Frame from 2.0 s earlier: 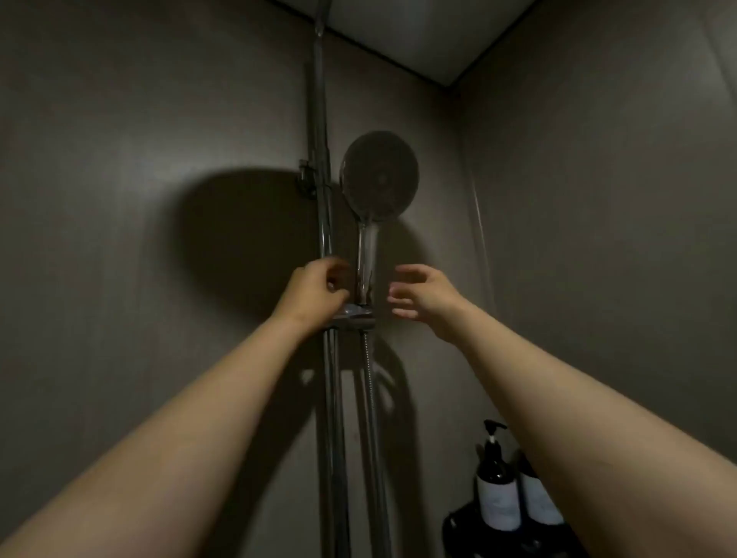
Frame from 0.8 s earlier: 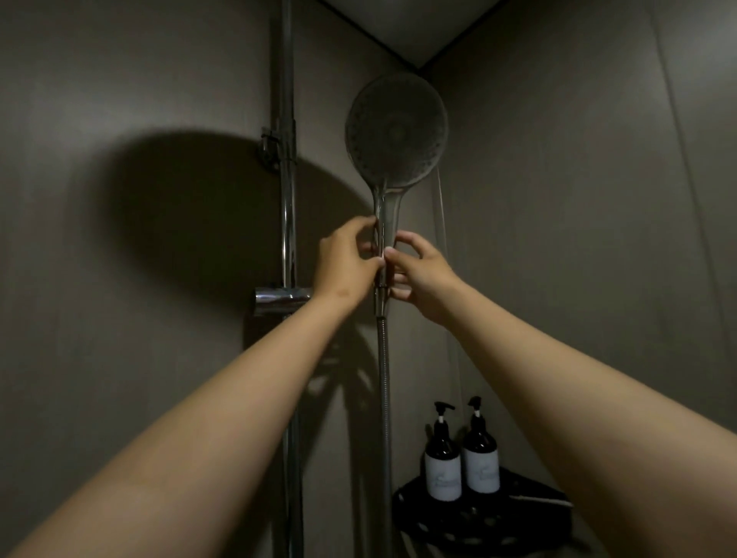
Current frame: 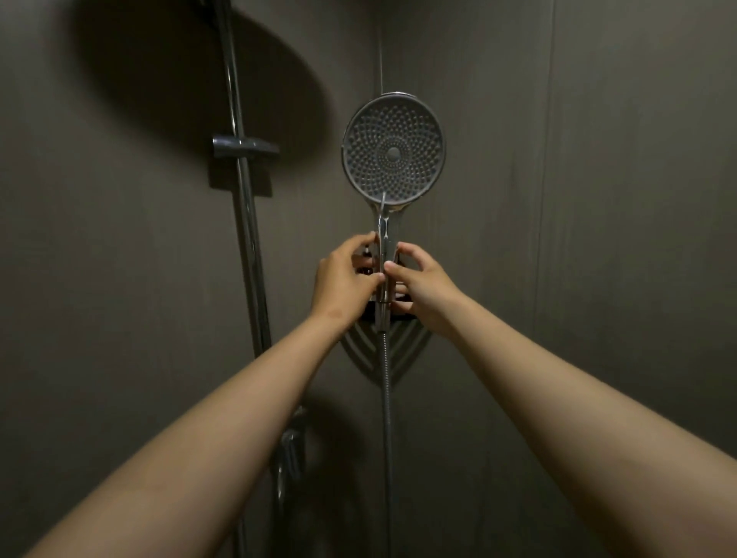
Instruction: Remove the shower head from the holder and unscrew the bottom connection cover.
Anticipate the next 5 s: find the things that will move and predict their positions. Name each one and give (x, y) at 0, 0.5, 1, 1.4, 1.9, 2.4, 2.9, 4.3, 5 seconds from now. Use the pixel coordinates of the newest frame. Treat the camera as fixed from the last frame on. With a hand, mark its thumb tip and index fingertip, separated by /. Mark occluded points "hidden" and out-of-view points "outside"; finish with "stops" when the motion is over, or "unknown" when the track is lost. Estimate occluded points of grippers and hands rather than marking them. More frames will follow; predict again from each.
chrome handheld shower head: (390, 179) (387, 348) (401, 460) (442, 496) (483, 515) (550, 542) (543, 533) (537, 525) (538, 530)
metal shower hose with connector: (388, 454) outside outside outside outside outside outside outside outside
left hand: (382, 276)/(376, 233) (372, 438)/(374, 391) (383, 556)/(389, 508) outside/(414, 544) outside outside outside outside outside
right hand: (385, 265)/(389, 244) (377, 427)/(385, 399) (392, 547)/(400, 518) outside/(424, 551) outside (475, 557)/(479, 557) (483, 557)/(485, 548) (473, 556)/(478, 546) outside/(478, 549)

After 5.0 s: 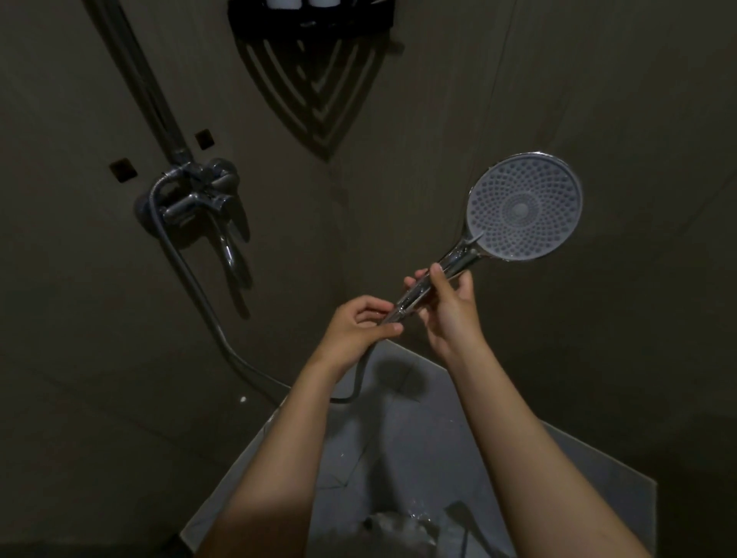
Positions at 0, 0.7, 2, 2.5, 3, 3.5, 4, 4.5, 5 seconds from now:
chrome handheld shower head: (503, 224) (503, 228) (516, 234) (517, 233) (522, 234) (527, 236) (522, 236) (514, 236) (503, 222)
metal shower hose with connector: (340, 400) (337, 417) (333, 422) (340, 414) (342, 432) (341, 432) (342, 419) (337, 421) (339, 404)
left hand: (399, 330)/(394, 311) (398, 333)/(393, 315) (395, 316)/(402, 317) (390, 313)/(405, 342) (399, 321)/(399, 344) (409, 335)/(404, 325) (395, 317)/(407, 342) (393, 314)/(395, 335) (397, 318)/(400, 331)
right hand: (430, 266)/(436, 259) (430, 271)/(437, 266) (439, 272)/(446, 269) (440, 273)/(447, 268) (442, 274)/(451, 269) (448, 275)/(456, 272) (446, 276)/(453, 275) (438, 272)/(448, 270) (430, 266)/(439, 258)

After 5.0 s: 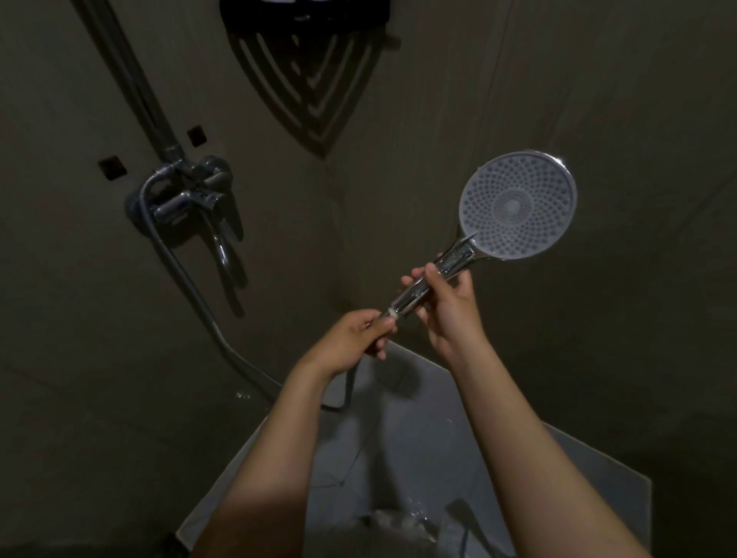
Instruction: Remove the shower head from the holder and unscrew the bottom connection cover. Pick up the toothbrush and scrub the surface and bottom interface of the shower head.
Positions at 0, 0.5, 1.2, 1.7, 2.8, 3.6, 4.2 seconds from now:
chrome handheld shower head: (499, 222) (498, 219) (521, 212) (488, 198) (368, 186) outside outside
metal shower hose with connector: (332, 407) (326, 424) (327, 398) (328, 399) (311, 382) (313, 205) (325, 141)
left hand: (391, 319)/(394, 332) (381, 302)/(391, 326) (363, 291)/(372, 315) (355, 267)/(363, 280) (360, 288)/(345, 276) (333, 56)/(298, 54) outside
right hand: (425, 267)/(434, 258) (423, 264)/(431, 254) (444, 253)/(451, 246) (424, 251)/(432, 244) (343, 257)/(340, 240) (346, 11)/(340, 1) outside

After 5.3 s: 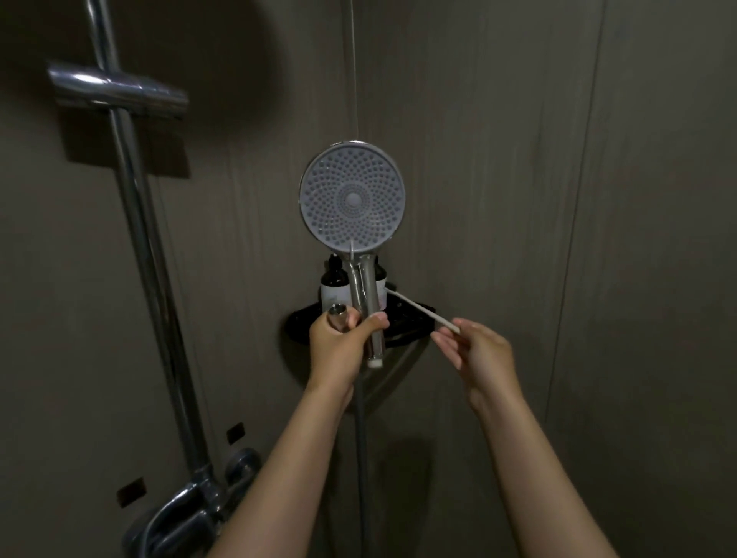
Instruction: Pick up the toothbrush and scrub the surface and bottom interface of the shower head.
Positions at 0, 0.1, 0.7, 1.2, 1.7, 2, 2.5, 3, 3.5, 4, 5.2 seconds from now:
chrome handheld shower head: (355, 225) (357, 253) outside outside outside outside outside outside outside outside outside
metal shower hose with connector: (363, 489) (365, 535) outside outside outside outside outside outside outside outside outside
white toothbrush: (424, 309) (426, 331) outside outside outside outside outside outside outside outside outside
left hand: (385, 319)/(356, 325) (392, 357)/(360, 366) outside outside outside outside outside outside outside outside outside
right hand: (456, 327)/(450, 323) (458, 354)/(451, 351) outside outside outside outside outside outside outside outside outside

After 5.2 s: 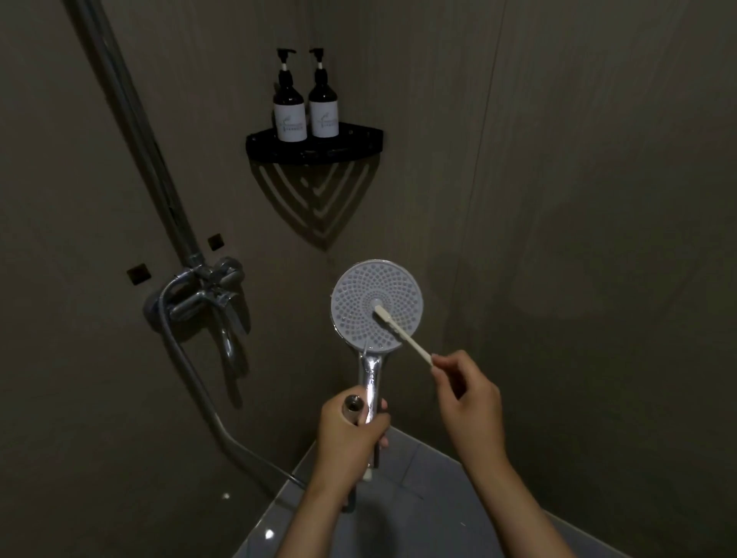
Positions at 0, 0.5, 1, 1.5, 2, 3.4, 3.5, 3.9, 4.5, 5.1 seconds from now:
chrome handheld shower head: (374, 327) (368, 327) (365, 323) (362, 325) (353, 325) (353, 329) (354, 331) (358, 333) (355, 335) (364, 335)
metal shower hose with connector: (258, 457) (238, 488) (250, 465) (244, 480) (246, 480) (248, 472) (250, 473) (248, 487) (253, 480) (246, 489)
white toothbrush: (404, 335) (434, 332) (410, 332) (433, 336) (410, 345) (398, 350) (403, 358) (414, 359) (384, 377) (380, 368)
left hand: (380, 419)/(382, 411) (375, 415)/(376, 407) (378, 411)/(379, 403) (376, 411)/(378, 404) (371, 410)/(369, 412) (365, 416)/(369, 405) (365, 419)/(369, 409) (367, 422)/(368, 415) (366, 424)/(370, 414) (370, 427)/(374, 419)
right hand: (432, 371)/(429, 370) (461, 369)/(457, 367) (439, 369)/(436, 366) (461, 375)/(458, 372) (442, 379)/(439, 378) (430, 382)/(428, 380) (435, 391)/(432, 390) (447, 392)/(444, 391) (420, 404)/(417, 406) (413, 396)/(414, 402)

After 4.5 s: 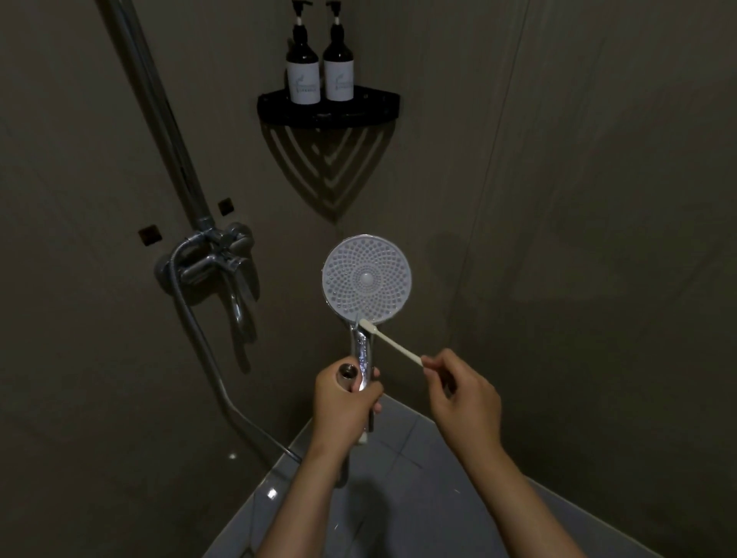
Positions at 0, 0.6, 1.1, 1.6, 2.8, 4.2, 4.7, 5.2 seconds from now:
chrome handheld shower head: (365, 301) (373, 302) (380, 300) (375, 303) (386, 302) (384, 303) (388, 305) (399, 302)
white toothbrush: (393, 343) (389, 334) (399, 308) (392, 321) (374, 316) (398, 303) (382, 289) (418, 266)
left hand: (373, 387)/(377, 378) (377, 390)/(381, 382) (381, 388)/(384, 382) (380, 390)/(382, 383) (388, 393)/(383, 392) (381, 394)/(380, 393) (381, 397)/(376, 398) (392, 394)/(389, 394)
right hand: (427, 370)/(424, 372) (420, 363)/(421, 368) (428, 340)/(427, 343) (422, 351)/(421, 355) (402, 353)/(397, 354) (420, 340)/(416, 339) (408, 327)/(403, 324) (451, 299)/(447, 300)

